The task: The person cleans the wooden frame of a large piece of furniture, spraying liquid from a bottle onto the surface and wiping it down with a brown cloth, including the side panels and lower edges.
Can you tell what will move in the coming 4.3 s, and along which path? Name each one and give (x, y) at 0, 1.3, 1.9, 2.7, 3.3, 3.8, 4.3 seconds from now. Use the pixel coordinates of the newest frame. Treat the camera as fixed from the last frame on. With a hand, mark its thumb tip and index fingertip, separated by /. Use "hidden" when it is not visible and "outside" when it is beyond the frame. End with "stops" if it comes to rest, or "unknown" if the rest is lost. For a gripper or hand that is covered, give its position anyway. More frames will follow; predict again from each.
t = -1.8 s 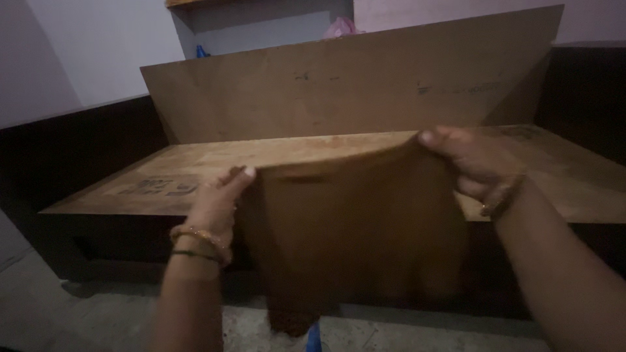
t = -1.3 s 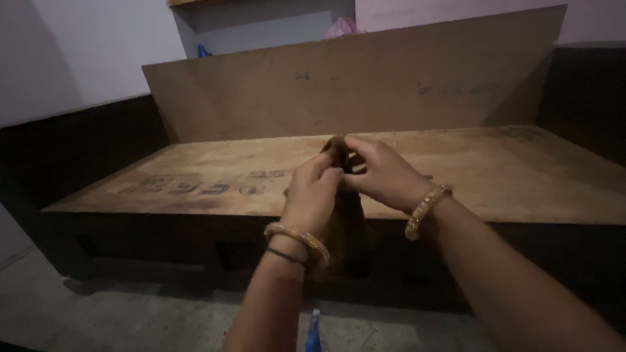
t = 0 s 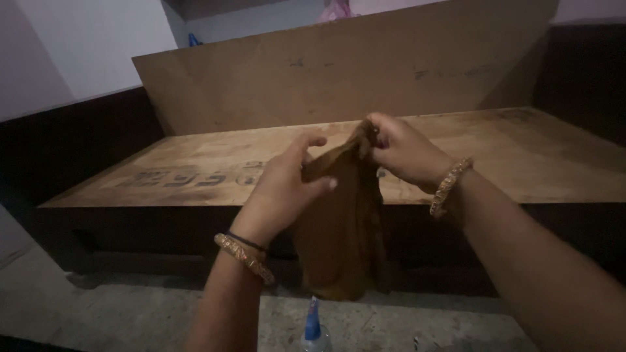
brown cloth: (342, 220) (347, 221) (342, 228) (293, 220) (232, 237) (263, 220) (294, 225)
left hand: (330, 180)/(320, 149) (305, 176)/(288, 153) (316, 242)/(300, 237) (315, 217)/(284, 214) (244, 225)/(228, 236) (284, 210)/(258, 224) (350, 247)/(335, 230)
right hand: (358, 154)/(355, 145) (354, 177)/(342, 166) (334, 212)/(346, 206) (306, 218)/(304, 212) (322, 211)/(322, 206) (284, 223)/(278, 211) (324, 251)/(316, 227)

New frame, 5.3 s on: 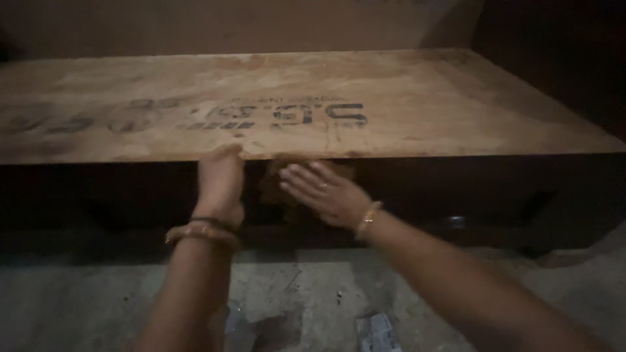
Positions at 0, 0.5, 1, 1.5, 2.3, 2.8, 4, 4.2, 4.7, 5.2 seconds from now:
brown cloth: (293, 184) (407, 165) (260, 198) (193, 208) (175, 204) (223, 209) (407, 215) (458, 222) (381, 222) (503, 219)
clear spray bottle with blue nozzle: (231, 323) (231, 323) (231, 323) (231, 323) (231, 323) (231, 323) (320, 272) (330, 276) (324, 282) (323, 281)
left hand: (240, 148)/(249, 148) (130, 72)/(139, 74) (136, 145)/(136, 130) (81, 179)/(70, 158) (27, 191)/(17, 173) (139, 211)/(127, 187) (313, 287)/(320, 255) (339, 279)/(332, 253) (332, 283)/(326, 265) (337, 280)/(324, 263)
right hand: (321, 200)/(286, 181) (396, 191)/(391, 161) (266, 219)/(243, 203) (185, 234)/(173, 218) (165, 236)/(145, 228) (217, 238)/(213, 226) (403, 243)/(392, 229) (448, 238)/(438, 223) (380, 226)/(367, 214) (485, 233)/(497, 206)

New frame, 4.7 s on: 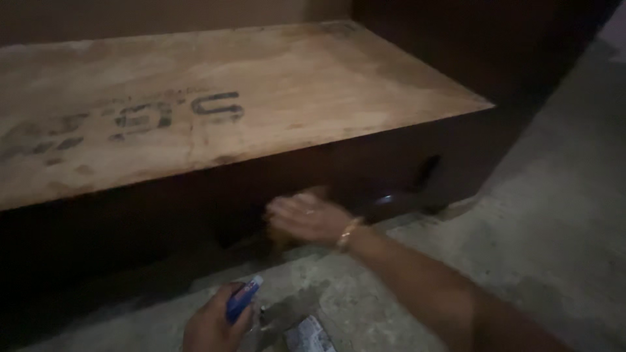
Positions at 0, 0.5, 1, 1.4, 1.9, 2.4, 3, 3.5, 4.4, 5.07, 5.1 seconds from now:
brown cloth: (293, 220) (414, 185) (341, 213) (414, 183) (392, 185) (373, 212) (387, 218) (317, 238) (144, 293) (172, 288) (177, 282)
clear spray bottle with blue nozzle: (244, 308) (243, 307) (244, 304) (253, 303) (288, 257) (287, 264) (288, 270) (136, 338) (76, 328) (61, 346) (62, 345)
left hand: (250, 311)/(239, 289) (256, 305)/(237, 287) (261, 305)/(246, 288) (271, 297)/(259, 274) (309, 253)/(288, 231) (309, 263)/(294, 249) (310, 266)/(293, 248) (146, 336)/(133, 321) (62, 344)/(48, 330) (48, 346)/(34, 346) (49, 345)/(34, 344)
right hand: (294, 225)/(276, 216) (400, 202)/(407, 172) (345, 223)/(338, 208) (402, 196)/(425, 184) (387, 188)/(415, 191) (369, 213)/(394, 216) (365, 218)/(373, 221) (312, 230)/(303, 234) (150, 283)/(151, 279) (166, 282)/(166, 281) (172, 280)/(173, 279)

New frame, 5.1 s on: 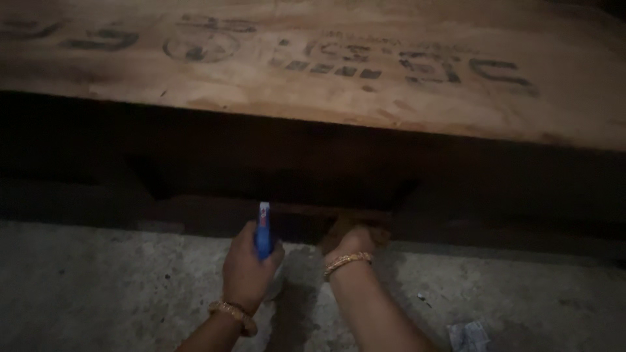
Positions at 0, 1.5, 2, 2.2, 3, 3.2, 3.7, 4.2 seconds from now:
brown cloth: (352, 232) (226, 223) (200, 218) (208, 195) (188, 202) (127, 209) (114, 234) (140, 237)
clear spray bottle with blue nozzle: (266, 248) (134, 251) (120, 257) (117, 262) (116, 265) (101, 272) (62, 293) (99, 282)
left hand: (279, 247)/(266, 241) (175, 247)/(154, 236) (168, 249)/(146, 236) (164, 257)/(143, 242) (160, 262)/(139, 252) (146, 265)/(123, 256) (140, 278)/(113, 264) (152, 277)/(129, 264)
right hand: (354, 228)/(344, 227) (234, 219)/(223, 222) (207, 214)/(200, 216) (201, 192)/(208, 194) (190, 210)/(178, 218) (135, 225)/(135, 231) (141, 242)/(145, 237) (147, 250)/(153, 240)

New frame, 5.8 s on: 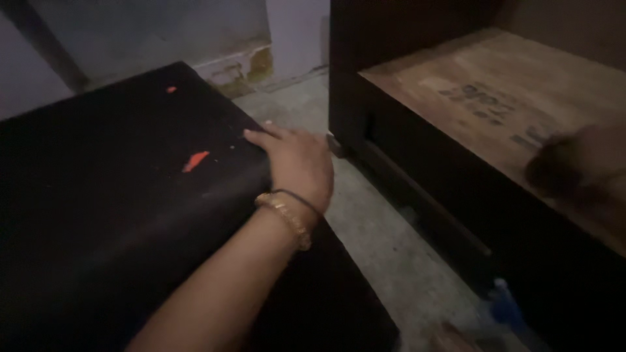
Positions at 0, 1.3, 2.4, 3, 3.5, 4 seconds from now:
brown cloth: (560, 168) hidden hidden (562, 131) stops
stack of black cushions: (132, 215) (147, 196) (185, 171) (233, 157) hidden hidden
left hand: (319, 156)/(309, 127) (294, 209)/(287, 187) (239, 250)/(236, 243) (308, 192)/(307, 184) (388, 159)/(386, 154) (419, 239)/(422, 233)
right hand: (551, 171)/(563, 164) (293, 188)/(283, 191) (244, 232)/(239, 238) (338, 131)/(336, 133) (460, 148)/(454, 143) (492, 282)/(496, 279)

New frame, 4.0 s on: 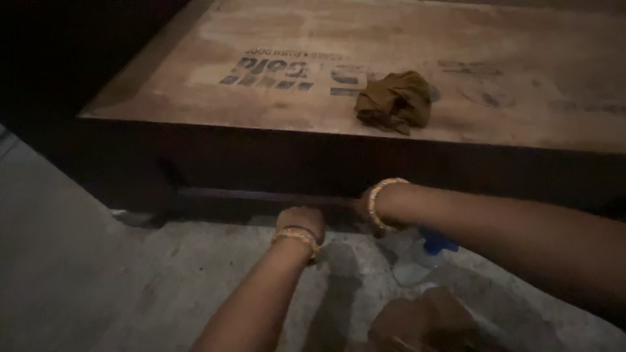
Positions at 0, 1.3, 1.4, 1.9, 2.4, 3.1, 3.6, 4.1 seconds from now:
brown cloth: (393, 101) (393, 101) (393, 101) (411, 92) (420, 85) (358, 82) (332, 94) (309, 107)
clear spray bottle with blue nozzle: (423, 256) (344, 203) (339, 204) (407, 195) (372, 201) (286, 185) (199, 197) (204, 193)
left hand: (314, 245)/(308, 235) (354, 222)/(336, 180) (353, 217)/(331, 181) (416, 206)/(409, 176) (382, 215)/(370, 187) (297, 172)/(281, 172) (213, 166)/(195, 163) (215, 174)/(201, 170)
right hand: (395, 233)/(389, 226) (343, 166)/(350, 165) (360, 118)/(370, 104) (411, 83)/(411, 79) (401, 102)/(431, 55) (338, 116)/(342, 83) (323, 125)/(328, 86) (304, 156)/(293, 118)

